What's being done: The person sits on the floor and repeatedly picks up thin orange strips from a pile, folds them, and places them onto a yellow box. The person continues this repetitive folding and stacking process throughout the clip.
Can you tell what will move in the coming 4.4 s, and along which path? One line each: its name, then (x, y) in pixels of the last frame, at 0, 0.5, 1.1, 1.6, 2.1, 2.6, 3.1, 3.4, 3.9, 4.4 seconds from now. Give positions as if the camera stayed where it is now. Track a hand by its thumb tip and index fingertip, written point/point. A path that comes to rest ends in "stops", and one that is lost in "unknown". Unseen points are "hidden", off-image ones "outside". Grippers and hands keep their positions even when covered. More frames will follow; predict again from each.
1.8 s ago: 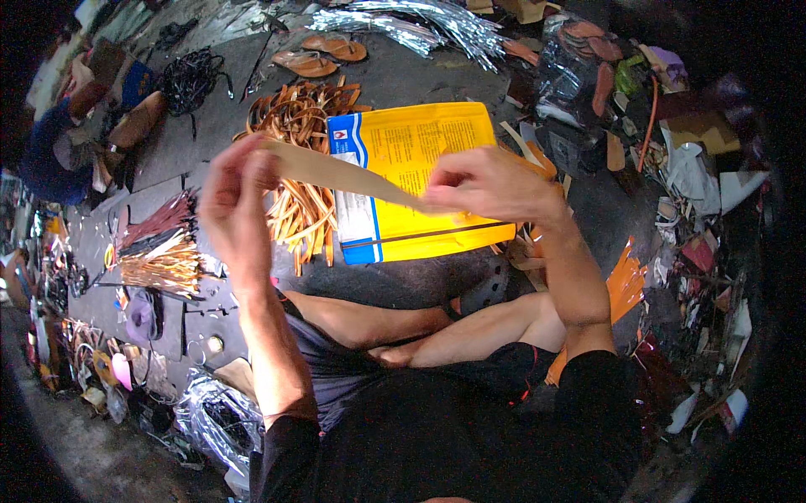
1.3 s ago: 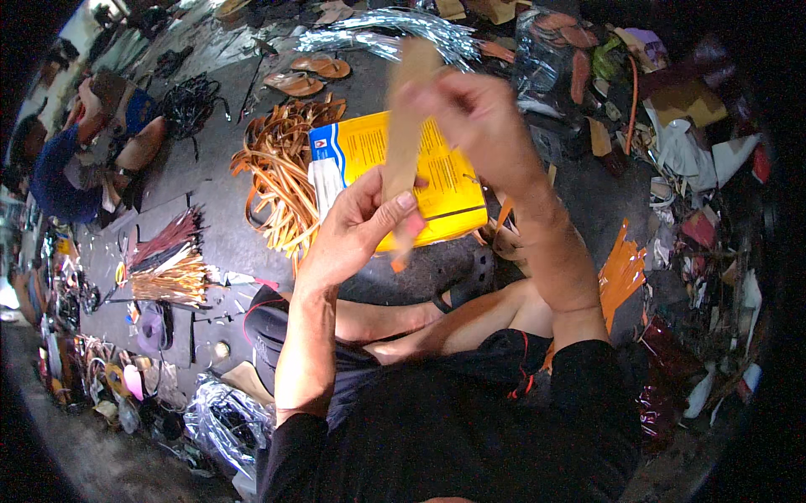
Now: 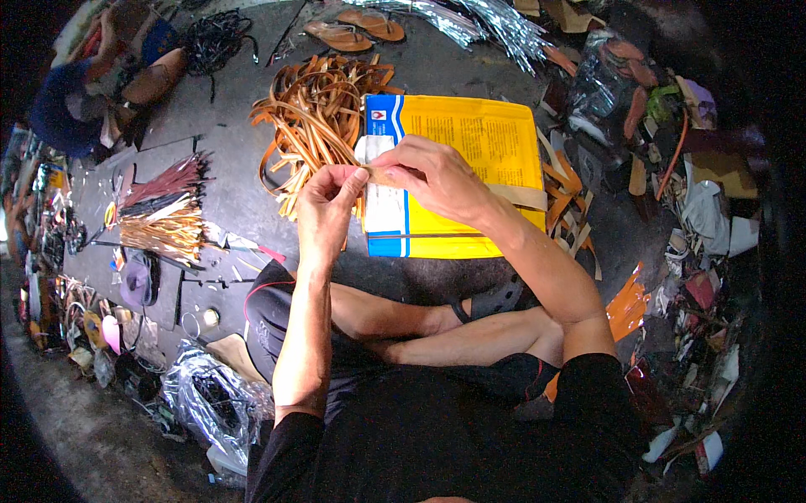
orange strip with tan backing: (494, 192) (477, 188) (478, 190) (368, 175) (359, 172) (364, 177) (356, 175) (364, 176) (359, 180) (337, 176)
left hand: (362, 173)/(360, 176) (356, 167)/(361, 176) (350, 170)/(362, 178) (331, 181)/(339, 186) (324, 194)/(335, 185) (339, 179)/(342, 186) (304, 180)/(322, 183) (348, 172)/(357, 180) (337, 180)/(340, 188) (295, 180)/(320, 182)
right hand: (390, 172)/(384, 162) (381, 187)/(384, 175) (380, 186)/(379, 174) (387, 184)/(383, 172) (381, 184)/(382, 173) stops

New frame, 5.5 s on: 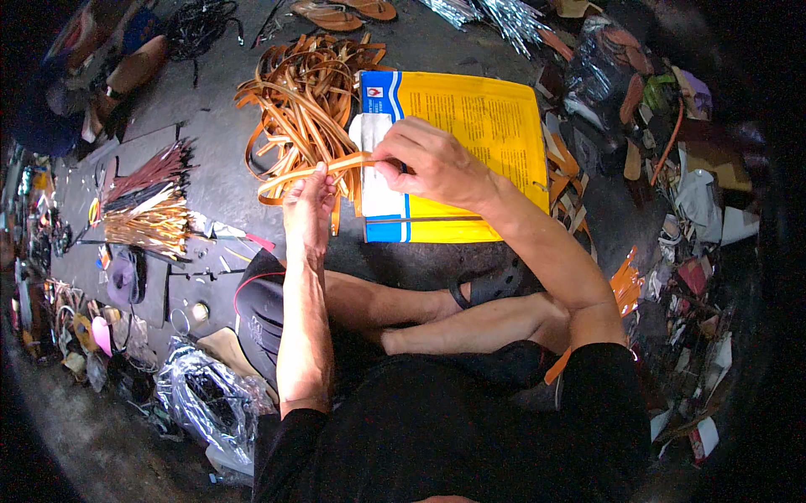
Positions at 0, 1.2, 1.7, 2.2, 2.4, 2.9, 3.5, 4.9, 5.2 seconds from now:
orange strip with tan backing: (302, 174) (274, 168) (294, 47) hidden hidden hidden hidden hidden hidden
orange strip with tan backing: hidden hidden hidden hidden (575, 167) (551, 233) (480, 184) (484, 167) (490, 171)
left hand: (320, 166)/(323, 172) (339, 159)/(342, 155) (249, 102)/(247, 75) (310, 167)/(308, 147) (339, 162)/(344, 147) (531, 254)/(536, 219) (326, 161)/(328, 164) (350, 152)/(360, 162) (357, 156)/(362, 160)
right hand: (388, 165)/(393, 159) (392, 189)/(381, 163) (635, 165)/(628, 154) (556, 167)/(567, 162) (607, 164)/(609, 156) (570, 238)/(573, 227) (588, 222)/(589, 223) (380, 168)/(382, 154) (387, 166)/(387, 157)

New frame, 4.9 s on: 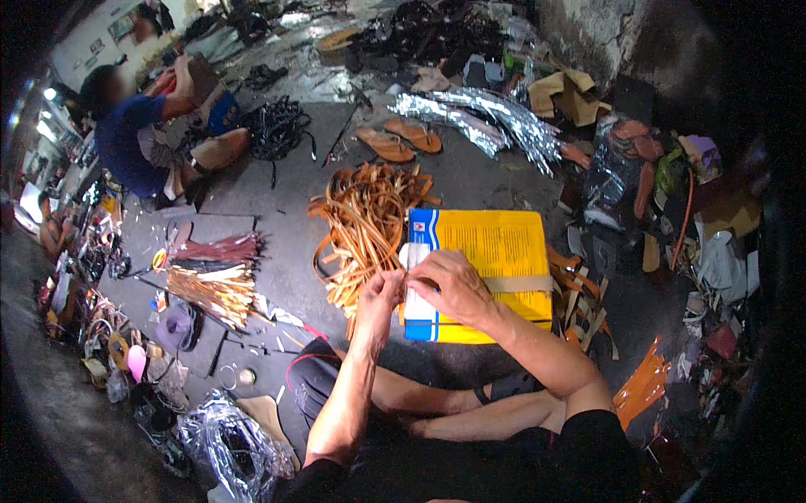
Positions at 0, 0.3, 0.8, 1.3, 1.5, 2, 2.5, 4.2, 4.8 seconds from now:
orange strip with tan backing: (497, 284) (502, 287) (497, 287) (502, 286) (500, 285) (498, 288) (396, 278) (388, 280) (371, 283)
left hand: (398, 272)/(404, 280) (403, 275)/(407, 278) (397, 275)/(404, 282) (380, 280)/(385, 286) (369, 282)/(372, 287) (391, 278)/(396, 280) (360, 276)/(374, 276) (373, 276)/(384, 282) (390, 278)/(394, 287)

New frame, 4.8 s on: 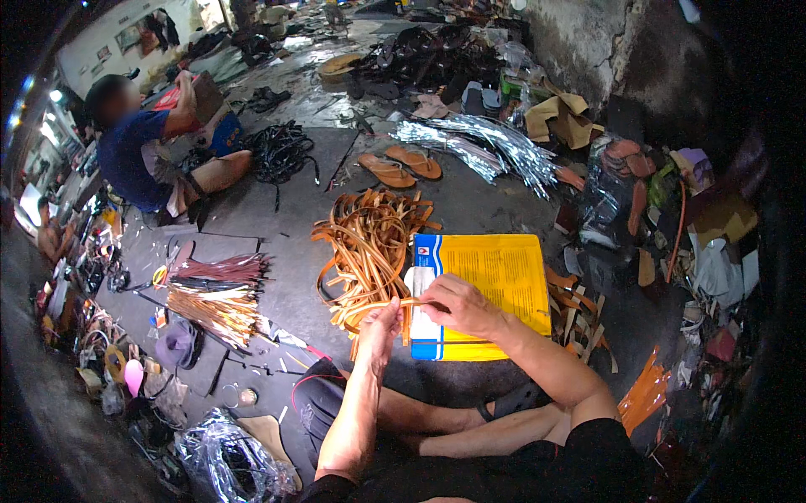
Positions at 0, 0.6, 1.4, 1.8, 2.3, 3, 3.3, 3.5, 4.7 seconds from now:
orange strip with tan backing: (375, 304) (357, 310) (363, 298) (362, 301) (354, 302) hidden hidden hidden hidden
left hand: (394, 300)/(397, 308) (382, 301)/(385, 309) (405, 298)/(407, 305) (406, 296)/(402, 306) (379, 296)/(385, 296) (354, 298)/(350, 285) (360, 328)/(362, 316) (356, 330)/(358, 319) (477, 369)/(469, 370)
right hand: (424, 308)/(427, 302) (424, 306)/(426, 301) (420, 309)/(426, 305) (424, 322)/(425, 314) (419, 326)/(419, 301) (616, 298)/(616, 282) (619, 303)/(617, 299) (585, 312)/(586, 305) (608, 291)/(613, 300)

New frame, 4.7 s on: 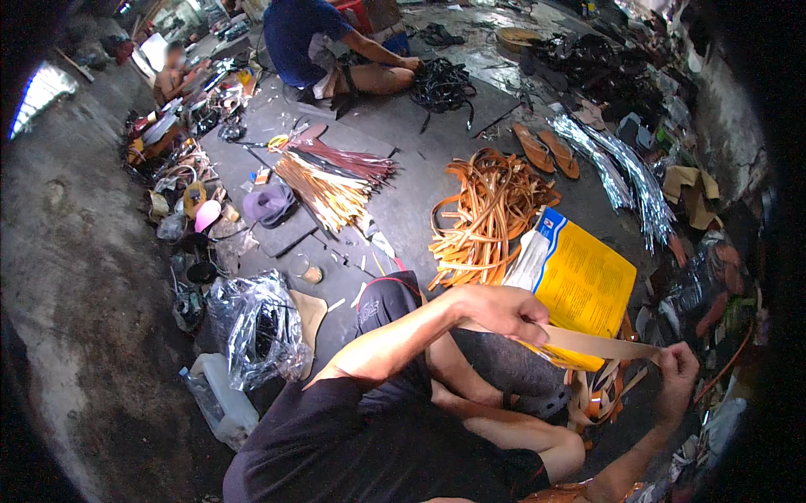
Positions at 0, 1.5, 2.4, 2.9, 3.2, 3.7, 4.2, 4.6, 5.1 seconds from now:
orange strip with tan backing: (589, 345) (590, 307) (586, 309) (584, 308) (584, 311) (518, 249) (514, 256) (518, 252) (512, 243)
left hand: (549, 342)/(538, 342) (522, 248)/(517, 255) (509, 247)/(512, 254) (506, 250)/(508, 256) (497, 249)/(499, 254) (490, 242)/(503, 249) (491, 246)/(490, 254) (509, 248)/(509, 254) (482, 233)/(489, 244)
right hand: (665, 352)/(664, 363) (534, 270)/(535, 263) (530, 266)/(534, 257) (530, 266)/(533, 258) (530, 268)/(533, 258) (531, 265)/(534, 259) stops

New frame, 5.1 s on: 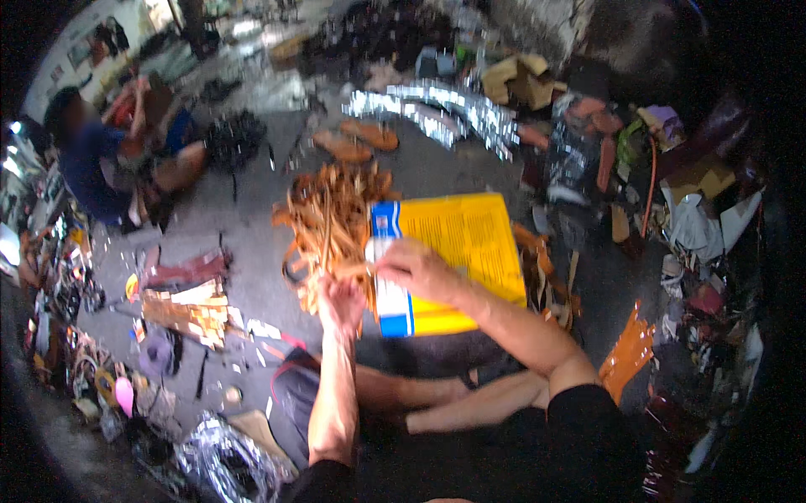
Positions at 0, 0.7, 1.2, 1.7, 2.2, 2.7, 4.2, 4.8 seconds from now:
orange strip with tan backing: (356, 269) (353, 274) (335, 276) (316, 263) hidden hidden hidden hidden
orange strip with tan backing: hidden hidden hidden hidden hidden (579, 317) (483, 274) (469, 274)
left hand: (330, 271)/(343, 275) (345, 275)/(346, 279) (328, 276)/(331, 281) (292, 262)/(299, 264) (312, 288)/(315, 276) (437, 307)/(432, 289) (373, 270)/(371, 273) (371, 272)/(374, 275)
right hand: (384, 274)/(384, 269) (389, 276)/(391, 269) (391, 272)/(393, 266) (402, 287)/(395, 277) (592, 288)/(590, 288) (601, 279)/(604, 274) (395, 270)/(390, 263) (387, 277)/(389, 271)

